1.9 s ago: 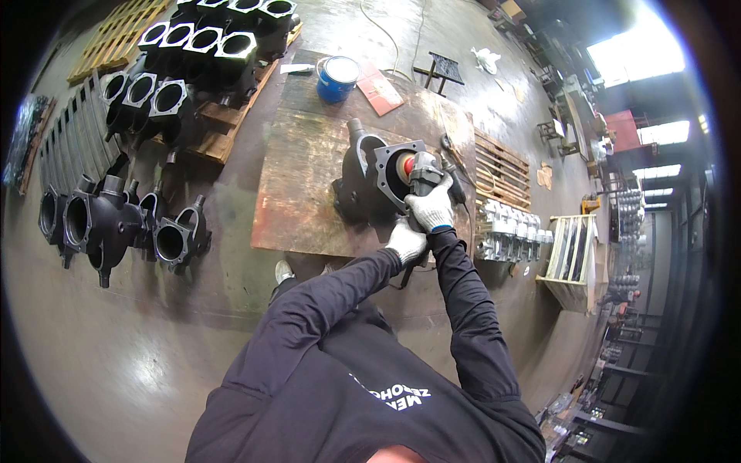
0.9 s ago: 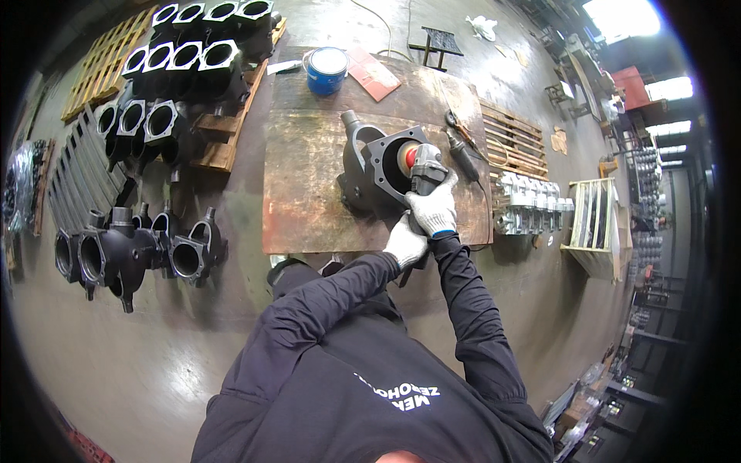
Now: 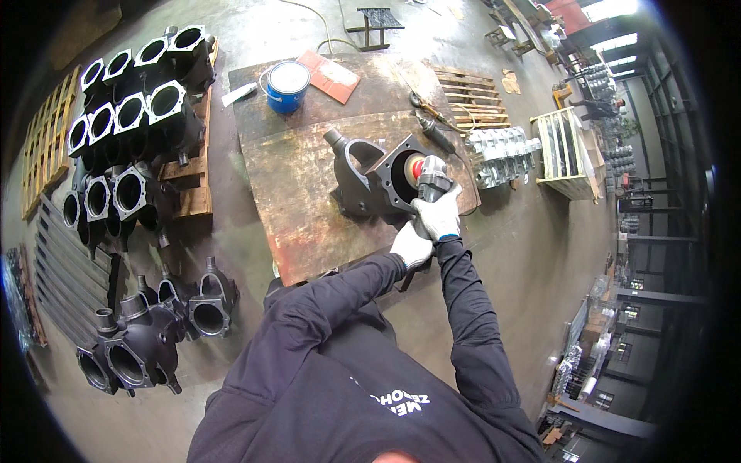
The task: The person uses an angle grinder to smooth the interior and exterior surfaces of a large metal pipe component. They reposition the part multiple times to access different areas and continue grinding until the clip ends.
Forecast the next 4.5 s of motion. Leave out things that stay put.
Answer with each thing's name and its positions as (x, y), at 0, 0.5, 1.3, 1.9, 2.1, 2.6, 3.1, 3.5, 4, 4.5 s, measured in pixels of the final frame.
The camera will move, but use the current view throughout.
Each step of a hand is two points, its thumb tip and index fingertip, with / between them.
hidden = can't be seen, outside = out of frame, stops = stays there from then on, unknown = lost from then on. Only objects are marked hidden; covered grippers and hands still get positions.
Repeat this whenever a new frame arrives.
angle grinder with red cup brush: (431, 192) (423, 188) (428, 196) (417, 195) (419, 198) (421, 200) (425, 199) (418, 200) (421, 201) (401, 188)
left hand: (434, 230)/(429, 226) (430, 224)/(424, 231) (432, 242)/(430, 238) (410, 245)/(410, 239) (410, 249)/(409, 243) (423, 238)/(417, 246) (423, 245)/(419, 243) (426, 237)/(422, 240) (439, 238)/(437, 225) (429, 217)/(429, 212)
right hand: (416, 202)/(456, 182) (408, 196)/(448, 181) (413, 204)/(457, 190) (397, 207)/(446, 195) (400, 208)/(448, 196) (404, 213)/(452, 193) (405, 213)/(456, 196) (404, 217)/(448, 190) (416, 224)/(448, 181) (415, 209)/(415, 158)

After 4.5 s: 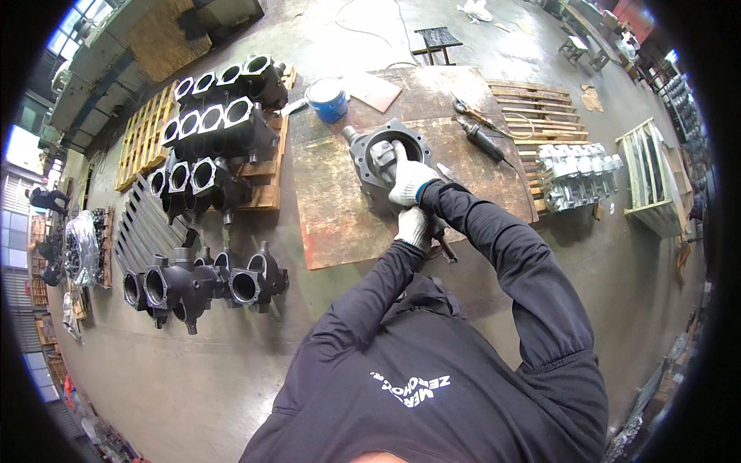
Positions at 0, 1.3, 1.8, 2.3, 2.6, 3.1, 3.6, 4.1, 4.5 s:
left hand: (431, 207)/(434, 203) (419, 185)/(415, 180) (422, 183)/(418, 175) (422, 186)/(415, 177) (422, 171)/(416, 159) (421, 176)/(416, 175) (421, 174)/(419, 165) (430, 179)/(424, 171) (426, 165)/(420, 154)
right hand: (397, 190)/(403, 141) (405, 185)/(393, 136) (414, 182)/(386, 141) (416, 180)/(383, 145) (407, 182)/(371, 148) (415, 180)/(383, 143) (421, 176)/(383, 141) (425, 179)/(387, 146) (416, 180)/(375, 154)

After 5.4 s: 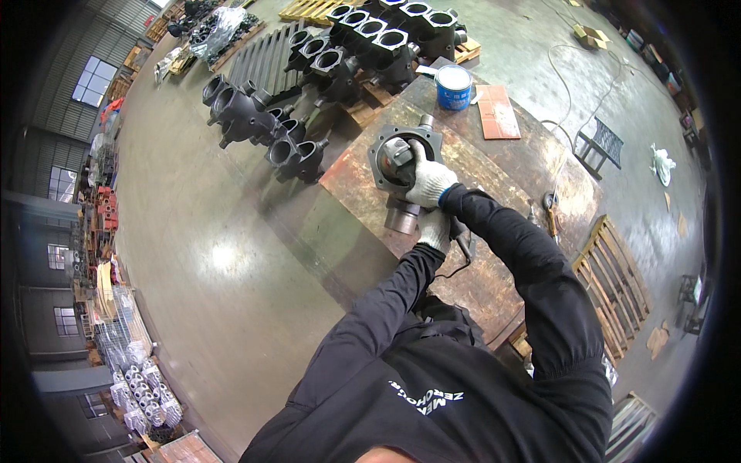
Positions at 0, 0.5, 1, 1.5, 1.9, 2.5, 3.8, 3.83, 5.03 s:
angle grinder with red cup brush: (405, 166) (399, 161) (417, 165) (419, 172) (419, 170) (419, 202) (397, 184) (398, 184) (390, 194)
left hand: (438, 197)/(444, 191) (432, 190)/(444, 188) (443, 201)/(447, 195) (438, 213)/(438, 211) (426, 215)/(429, 213) (393, 238)/(410, 241) (355, 187)/(371, 196) (354, 187)/(370, 195) (352, 187)/(360, 202)
right hand: (403, 191)/(416, 141) (405, 183)/(413, 138) (402, 185)/(428, 136) (397, 188)/(445, 148) (401, 186)/(449, 157) (390, 195)/(444, 207) (382, 170)/(408, 207) (382, 170)/(408, 207) (387, 172)/(393, 218)

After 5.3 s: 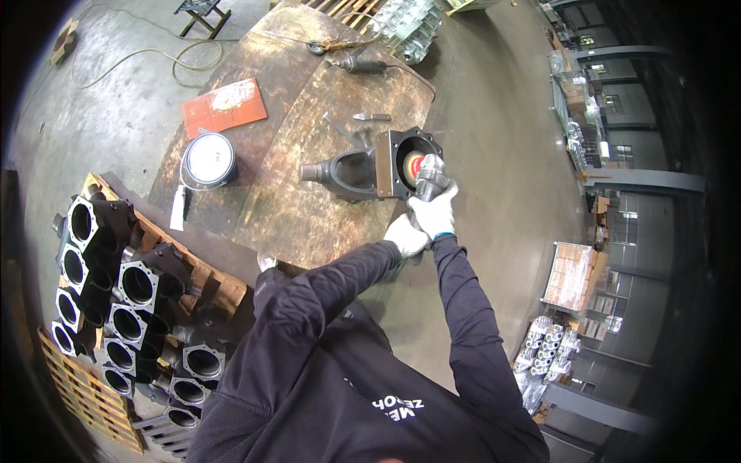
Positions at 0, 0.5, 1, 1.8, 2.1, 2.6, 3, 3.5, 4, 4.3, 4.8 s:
angle grinder with red cup brush: (427, 191) (428, 186) (425, 191) (460, 214) (449, 217) (461, 233) (468, 249) (481, 221) (470, 167) (468, 168) (462, 192)
dark flanged metal pipe casting: (374, 169) (374, 169) (374, 169) (374, 169) (374, 169) (374, 169) (374, 169) (385, 167) (368, 172) (357, 172) (315, 170)
left hand: (430, 233)/(425, 229) (433, 227)/(424, 224) (426, 238)/(416, 238) (455, 266)/(442, 247) (446, 270)/(435, 253) (458, 277)/(436, 255) (442, 266)/(423, 254) (448, 195)/(440, 181) (410, 157)/(402, 157) (375, 144)/(363, 156) (275, 145)/(255, 157)
right hand: (413, 201)/(456, 181) (413, 196)/(457, 179) (410, 198)/(453, 183) (447, 206)/(482, 203) (436, 216)/(474, 207) (451, 234)/(476, 224) (469, 238)/(477, 234) (481, 211)/(488, 208) (465, 159)/(476, 150) (464, 158)/(474, 147) (456, 182)/(468, 171)

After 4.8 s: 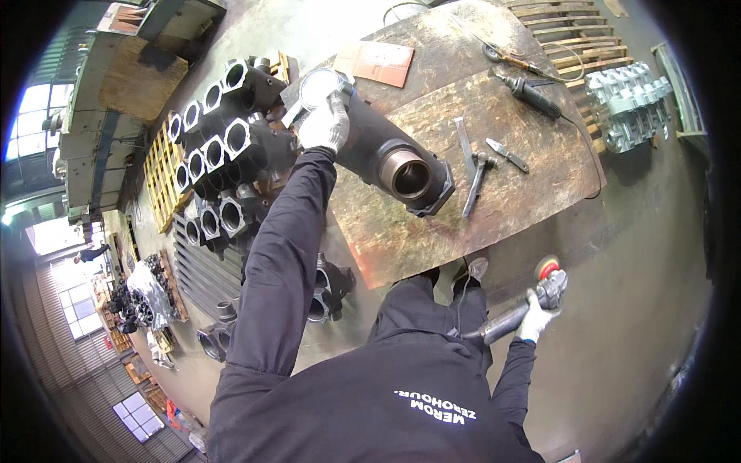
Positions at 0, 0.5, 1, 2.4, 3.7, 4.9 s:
angle grinder with red cup brush: (527, 309) (517, 249) (446, 148) (409, 136) (414, 138) (472, 215)
left hand: (337, 99)/(328, 102) (402, 189)/(398, 169) (473, 189)/(455, 174) (431, 169)/(436, 154) (454, 165)/(441, 158) (472, 250)/(472, 237)
right hand: (529, 292)/(556, 296) (508, 243)/(547, 230) (433, 155)/(461, 120) (400, 144)/(413, 108) (411, 151)/(418, 113) (460, 215)/(489, 201)

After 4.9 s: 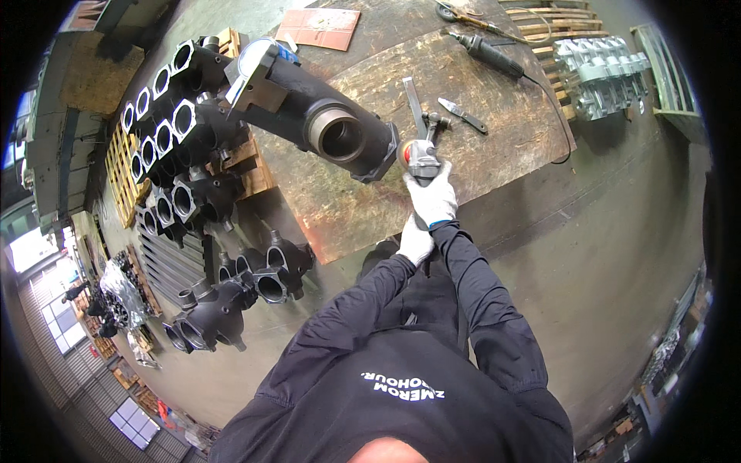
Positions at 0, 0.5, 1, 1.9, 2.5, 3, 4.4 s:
angle grinder with red cup brush: (424, 179) (393, 152) (395, 213) (357, 187) (367, 183) (372, 160) (351, 195)
left hand: (428, 218)/(427, 203) (401, 194)/(404, 183) (392, 255)/(384, 238) (362, 235)/(354, 221) (362, 232)/(352, 214) (362, 206)/(356, 193) (332, 238)/(331, 221)
right hand: (408, 178)/(441, 162) (382, 154)/(419, 137) (379, 208)/(420, 206) (330, 191)/(377, 168) (341, 183)/(388, 170) (348, 156)/(397, 153) (333, 193)/(374, 194)

